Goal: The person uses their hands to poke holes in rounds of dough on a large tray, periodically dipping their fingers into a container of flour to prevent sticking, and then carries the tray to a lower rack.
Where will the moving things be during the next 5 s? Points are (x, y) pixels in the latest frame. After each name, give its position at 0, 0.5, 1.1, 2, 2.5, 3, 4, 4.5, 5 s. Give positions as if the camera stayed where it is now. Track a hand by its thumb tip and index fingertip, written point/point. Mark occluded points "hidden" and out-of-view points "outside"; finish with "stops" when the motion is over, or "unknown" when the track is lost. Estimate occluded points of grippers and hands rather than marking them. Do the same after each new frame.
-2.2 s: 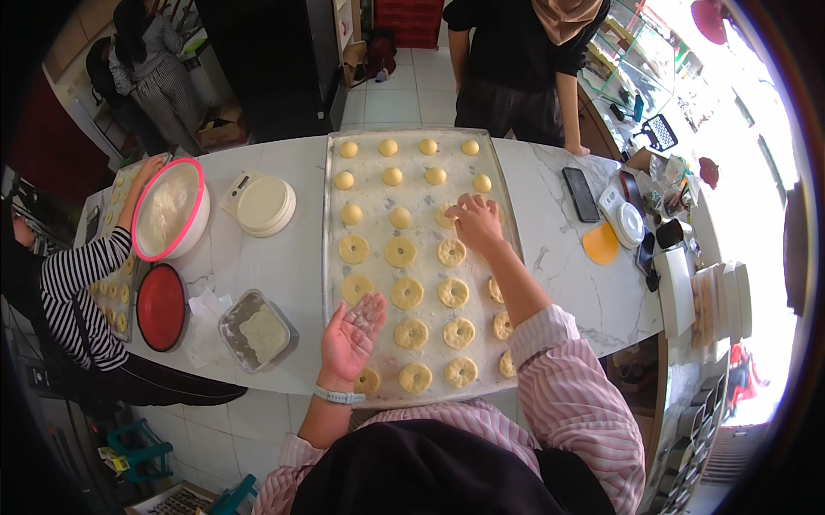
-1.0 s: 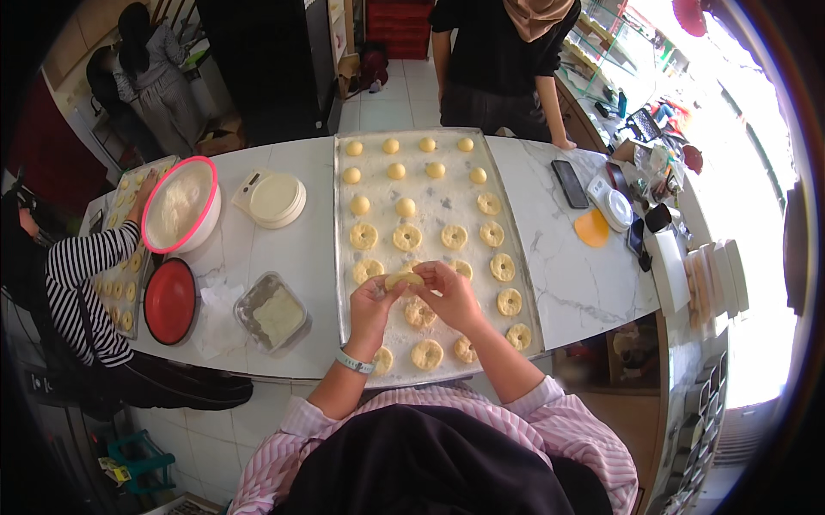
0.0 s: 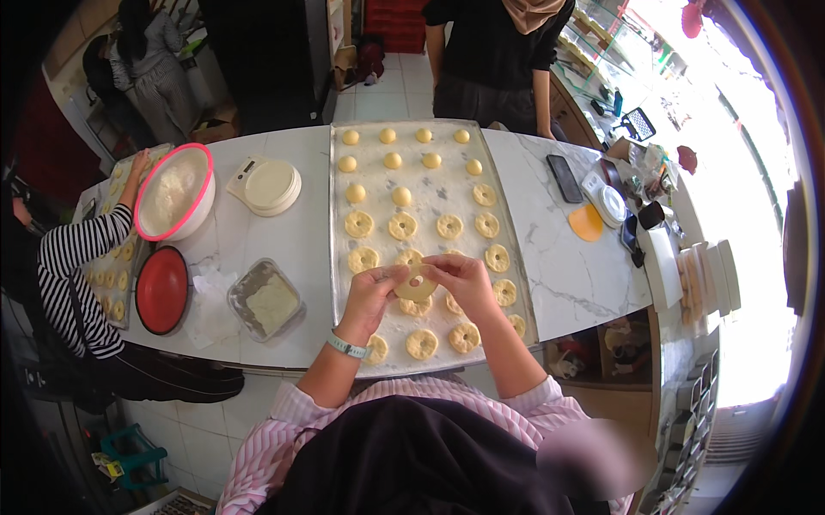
round of pale dough: (415, 282) (422, 287) (426, 293) (445, 193) (445, 193) (445, 193) (438, 196) (436, 205) (396, 270)
left hand: (405, 271)/(409, 270) (412, 274)/(416, 274) (422, 273)/(426, 276) (349, 283)/(355, 279) (326, 314)/(328, 308) (318, 270)/(363, 264) (315, 282)/(340, 271) (364, 265)/(375, 259) (391, 260)/(393, 256)
right hand: (422, 277)/(417, 266) (429, 279)/(426, 268) (436, 283)/(432, 268) (447, 185)/(442, 171) (267, 317)/(267, 316) (358, 297)/(357, 264) (434, 201)/(434, 178) (434, 208)/(440, 198) (405, 262)/(398, 242)

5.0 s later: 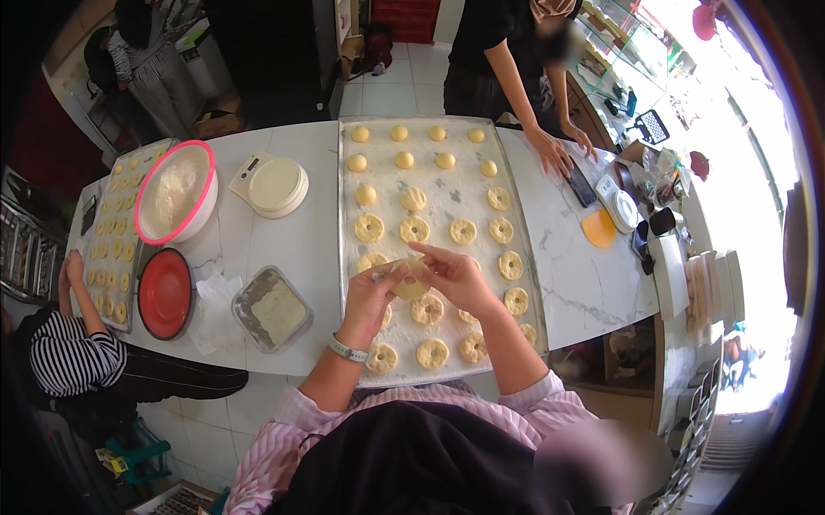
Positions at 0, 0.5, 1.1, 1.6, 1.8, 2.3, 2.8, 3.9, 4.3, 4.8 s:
round of pale dough: (410, 279) (414, 284) (417, 277) (457, 209) (459, 197) stops
round of pale dough: (412, 200) (412, 200) (412, 200) (412, 200) (412, 200) (412, 199) (411, 199) (393, 248) (406, 259) (413, 280)
left hand: (405, 270)/(407, 264) (412, 274)/(414, 275) (408, 265)/(412, 264) (396, 254)/(396, 248) (378, 264)/(383, 261) (349, 275)/(355, 273) (348, 280)/(355, 279) (391, 255)/(398, 255) (402, 263)/(400, 249) (406, 262)/(410, 259)
right hand: (419, 272)/(412, 250) (423, 286)/(411, 265) (427, 274)/(422, 256) (455, 212)/(453, 207) (458, 193)/(462, 184) (393, 218)/(400, 190) (431, 200)/(419, 197) (401, 276)/(403, 254) (414, 264)/(413, 247) (421, 269)/(417, 256)

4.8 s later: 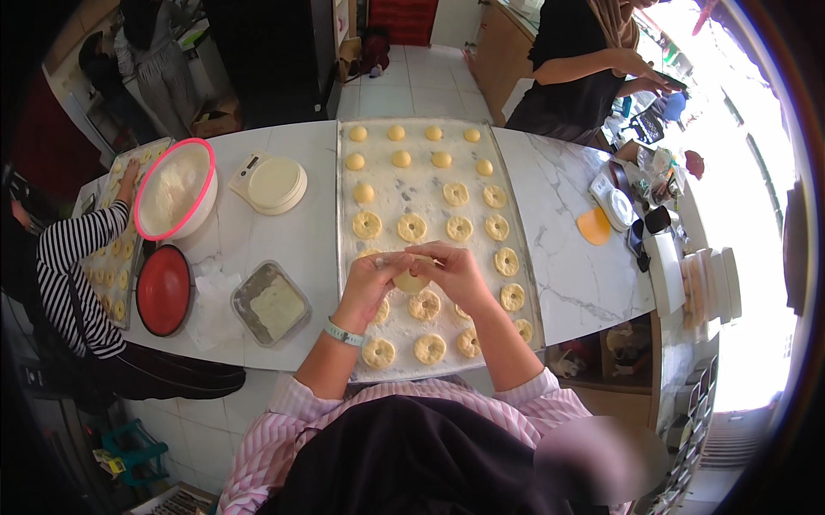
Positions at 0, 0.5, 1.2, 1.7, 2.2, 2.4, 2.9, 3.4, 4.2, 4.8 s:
round of pale dough: (411, 274) (416, 274) (422, 271) (424, 275) (415, 269) (420, 214) (407, 191) stops
left hand: (404, 256)/(409, 254) (409, 254)/(414, 254) (412, 255)/(415, 256) (420, 256)/(422, 262) (403, 236)/(409, 241) (369, 240)/(376, 238) (359, 297)/(366, 293) (338, 290)/(357, 285) (323, 266)/(352, 257) (339, 275)/(362, 268)
right hand: (419, 263)/(416, 251) (425, 258)/(420, 248) (430, 262)/(427, 252) (429, 268)/(424, 252) (422, 262)/(414, 250) (424, 211)/(417, 205) (331, 214)/(318, 206) (293, 311)/(288, 299) (355, 215)/(358, 187) (377, 199)/(372, 197)

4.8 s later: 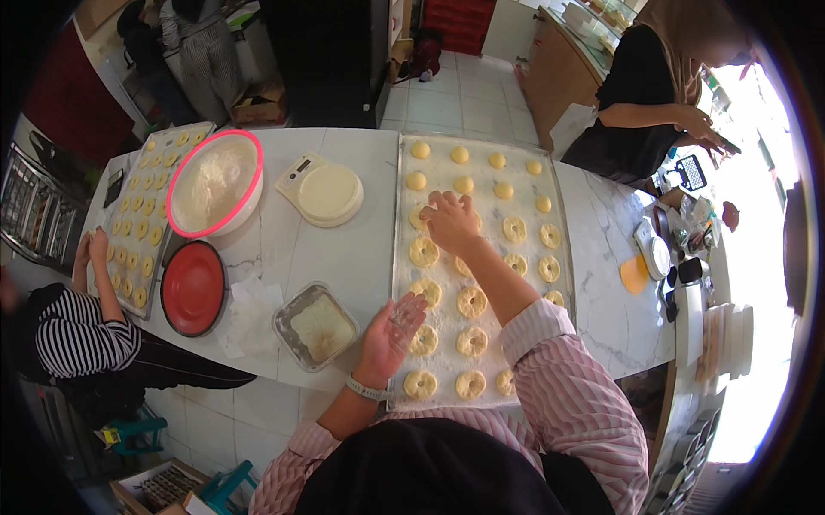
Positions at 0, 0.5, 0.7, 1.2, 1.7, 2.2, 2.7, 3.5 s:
round of pale dough: (419, 219) (423, 231) (424, 276) (455, 285) (464, 300) (471, 308) stops
left hand: (388, 301)/(411, 295) (401, 277)/(413, 272) (420, 275)/(426, 276) (454, 287)/(451, 279) (457, 292)/(457, 279) (462, 291)/(465, 286) stops
right hand: (431, 223)/(425, 220) (415, 242)/(421, 228) (428, 290)/(431, 272) (464, 293)/(466, 276) (471, 296)/(468, 280) (479, 297)/(475, 283) (480, 301)/(476, 287) (483, 303)/(477, 288)

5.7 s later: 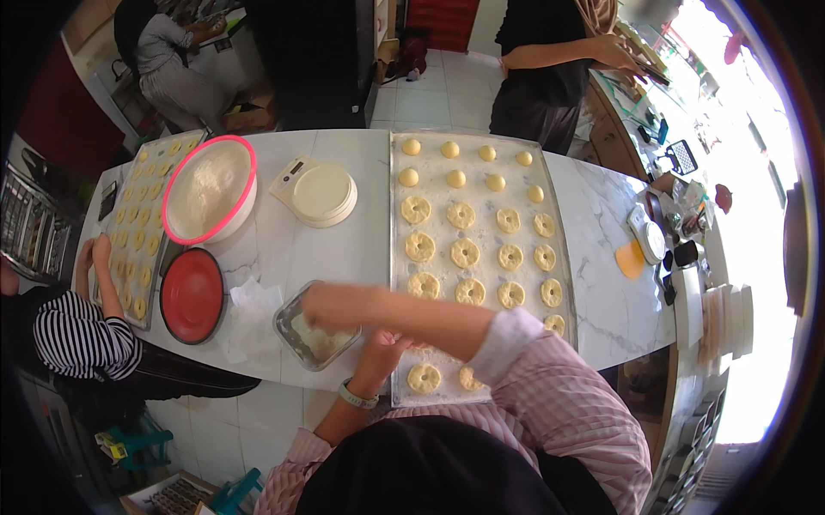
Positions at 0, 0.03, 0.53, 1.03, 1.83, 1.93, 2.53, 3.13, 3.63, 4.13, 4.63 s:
round of pale dough: (409, 178) (409, 178) (409, 178) (407, 179) (405, 181) (403, 181) (445, 274) (476, 289) (477, 307) (475, 308) (481, 305)
left hand: (409, 331)/(412, 320) (408, 332)/(409, 319) (366, 271)/(406, 253) (375, 288)/(401, 277) (386, 295)/(405, 287) (386, 296)/(404, 287) (437, 276)/(444, 279) (469, 291)/(461, 273) (465, 301)/(468, 288) (462, 297)/(465, 292) (472, 289)/(474, 291)
right hand: (324, 311)/(317, 310) (319, 330)/(314, 329) (406, 290)/(405, 254) (398, 196)/(398, 173) (414, 186)/(410, 183) (406, 191)/(407, 183) (447, 295)/(452, 280) (483, 298)/(488, 279) (482, 305)/(483, 285) (480, 303)/(479, 287) (491, 303)/(488, 287)

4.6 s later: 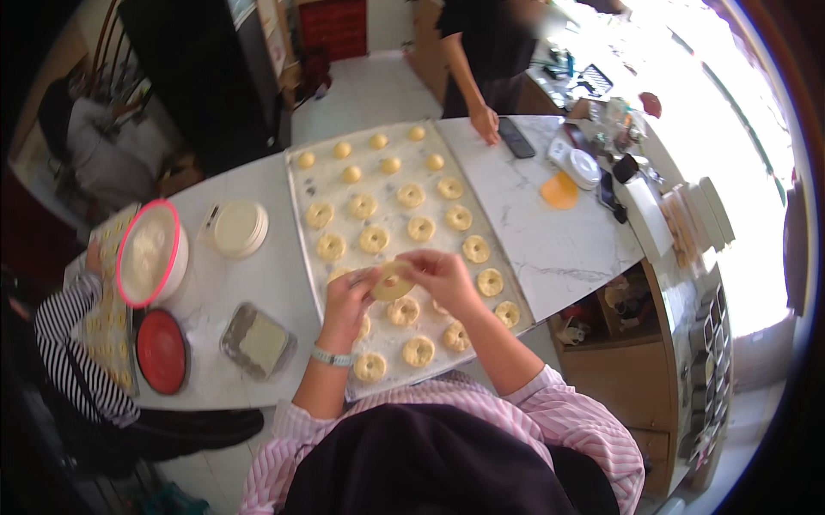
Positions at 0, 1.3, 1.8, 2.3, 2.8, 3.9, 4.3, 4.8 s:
round of pale dough: (391, 281) (385, 286) (323, 189) (309, 186) stops
round of pale dough: (351, 174) (351, 174) (351, 174) (351, 174) (351, 174) (352, 177) (349, 181) (351, 263)
left hand: (376, 269)/(382, 271) (374, 263)/(384, 269) (335, 324)/(344, 319) (329, 335)/(336, 329) (294, 299)/(319, 284) (313, 292)/(333, 281) (314, 299)/(333, 287) (340, 271)/(351, 268)
right hand: (401, 276)/(395, 263) (386, 290)/(378, 276) (324, 191)/(325, 183) (256, 332)/(253, 340) (307, 304)/(296, 287) (364, 174)/(354, 170) (356, 184)/(352, 180) (355, 279)/(353, 260)

